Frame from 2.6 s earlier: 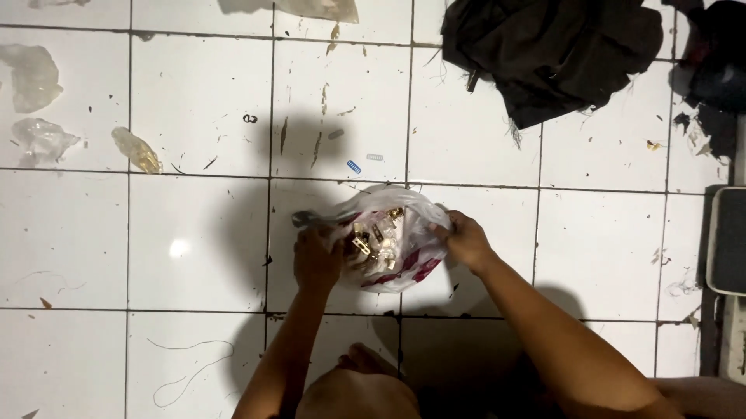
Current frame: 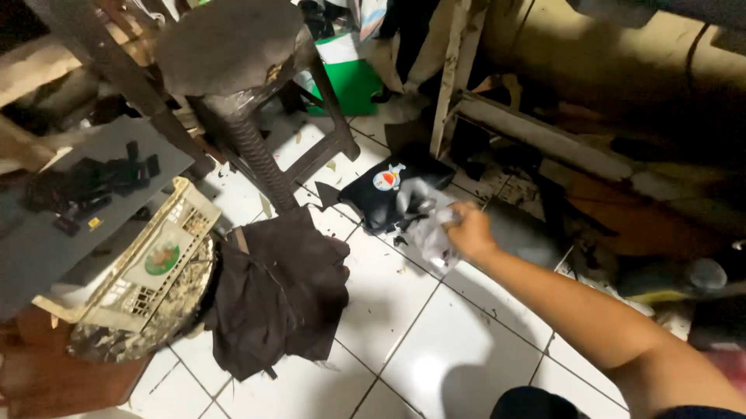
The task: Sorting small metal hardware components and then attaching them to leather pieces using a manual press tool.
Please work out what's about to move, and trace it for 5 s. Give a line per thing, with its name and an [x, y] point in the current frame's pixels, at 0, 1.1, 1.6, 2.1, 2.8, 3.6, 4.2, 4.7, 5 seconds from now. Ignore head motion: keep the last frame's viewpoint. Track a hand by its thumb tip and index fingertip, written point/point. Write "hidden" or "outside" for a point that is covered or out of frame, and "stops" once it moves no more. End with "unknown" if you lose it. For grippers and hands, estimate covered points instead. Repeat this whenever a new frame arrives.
plastic bag of metal hardware: [427, 226] [594, 24] hidden hidden hidden hidden hidden hidden hidden
right hand: [443, 224]/[445, 212] [717, 7]/outside outside outside unknown

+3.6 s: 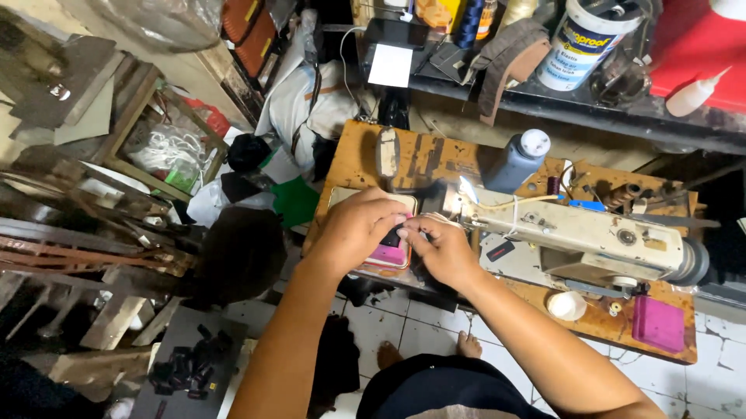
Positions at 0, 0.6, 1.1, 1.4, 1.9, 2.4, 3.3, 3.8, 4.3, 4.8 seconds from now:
black leather tag with red logo: [403, 226] [395, 229] [394, 232] [391, 226] [381, 227] [388, 232] [402, 233] [391, 232] [391, 229] [384, 226]
left hand: [400, 216]/[407, 210] [394, 224]/[400, 221] [391, 222]/[396, 220] [382, 224]/[387, 221] [364, 225]/[369, 221] [369, 228]/[373, 226] [382, 235]/[383, 232] [375, 235]/[376, 226] [392, 245]/[390, 222] [384, 235]/[380, 224]

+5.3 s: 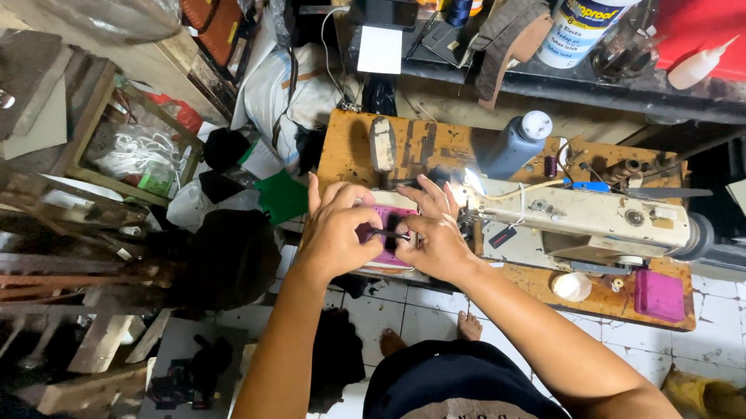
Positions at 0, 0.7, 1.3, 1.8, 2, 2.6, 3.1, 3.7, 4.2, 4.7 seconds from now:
black leather tag with red logo: [388, 234] [406, 238] [407, 237] [410, 235] [425, 230] [463, 255] [509, 280] [486, 255] [402, 225] [415, 233]
left hand: [377, 239]/[374, 232] [390, 243]/[389, 237] [397, 242]/[394, 235] [407, 244]/[402, 235] [413, 240]/[407, 232] [469, 244]/[474, 231] [515, 267]/[520, 259] [476, 248]/[471, 232] [383, 223]/[378, 223] [400, 227]/[390, 225]
right hand: [403, 244]/[404, 237] [418, 246]/[423, 242] [416, 242]/[421, 235] [412, 242]/[418, 233] [434, 234]/[439, 225] [532, 289]/[529, 296] [598, 323]/[552, 225] [613, 306]/[591, 281] [414, 271]/[442, 218] [431, 280]/[436, 250]

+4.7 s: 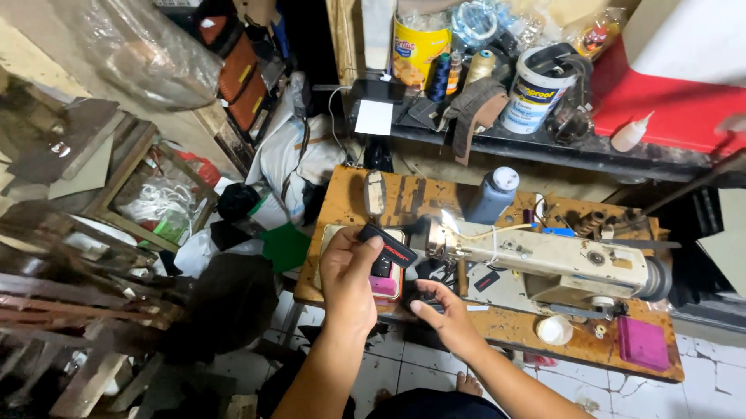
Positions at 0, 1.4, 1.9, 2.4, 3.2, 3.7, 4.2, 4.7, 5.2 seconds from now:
black leather tag with red logo: [388, 246] hidden hidden outside hidden hidden hidden hidden hidden

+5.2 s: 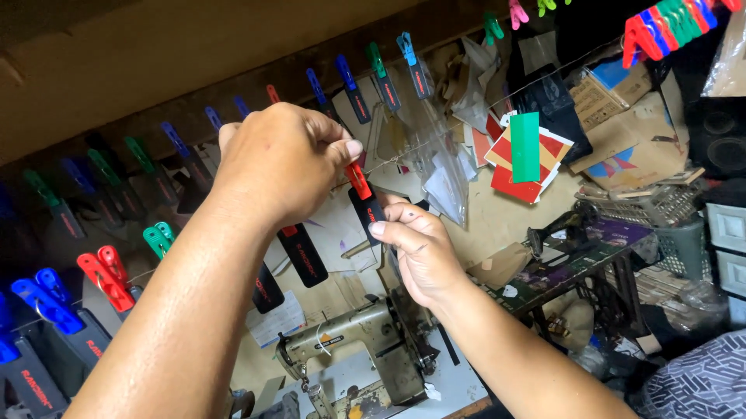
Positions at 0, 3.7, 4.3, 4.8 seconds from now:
left hand: [358, 144]/[354, 160] outside unknown

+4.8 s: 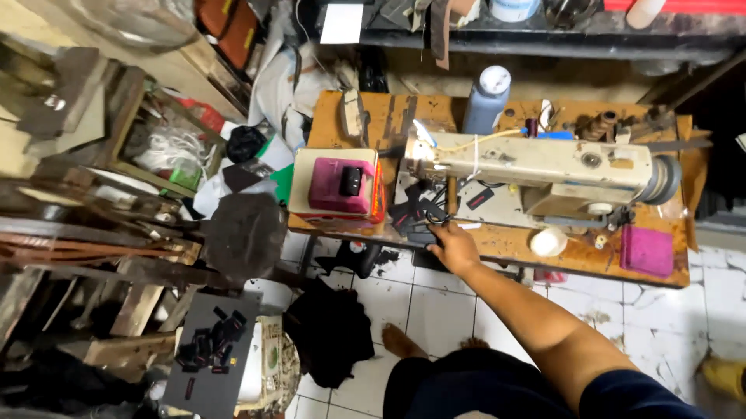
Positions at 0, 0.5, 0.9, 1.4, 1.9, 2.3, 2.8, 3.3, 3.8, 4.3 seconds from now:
black leather tag with red logo: hidden [429, 230] [377, 233] [364, 196] [352, 178] [350, 165] [352, 169] [354, 172] [355, 175] [344, 173]
right hand: [431, 247]/[431, 228] [433, 237]/[438, 235] [394, 243]/[397, 234] [387, 198]/[381, 183] [370, 195]/[365, 187] [357, 181]/[358, 170] [356, 179]/[358, 174] stops

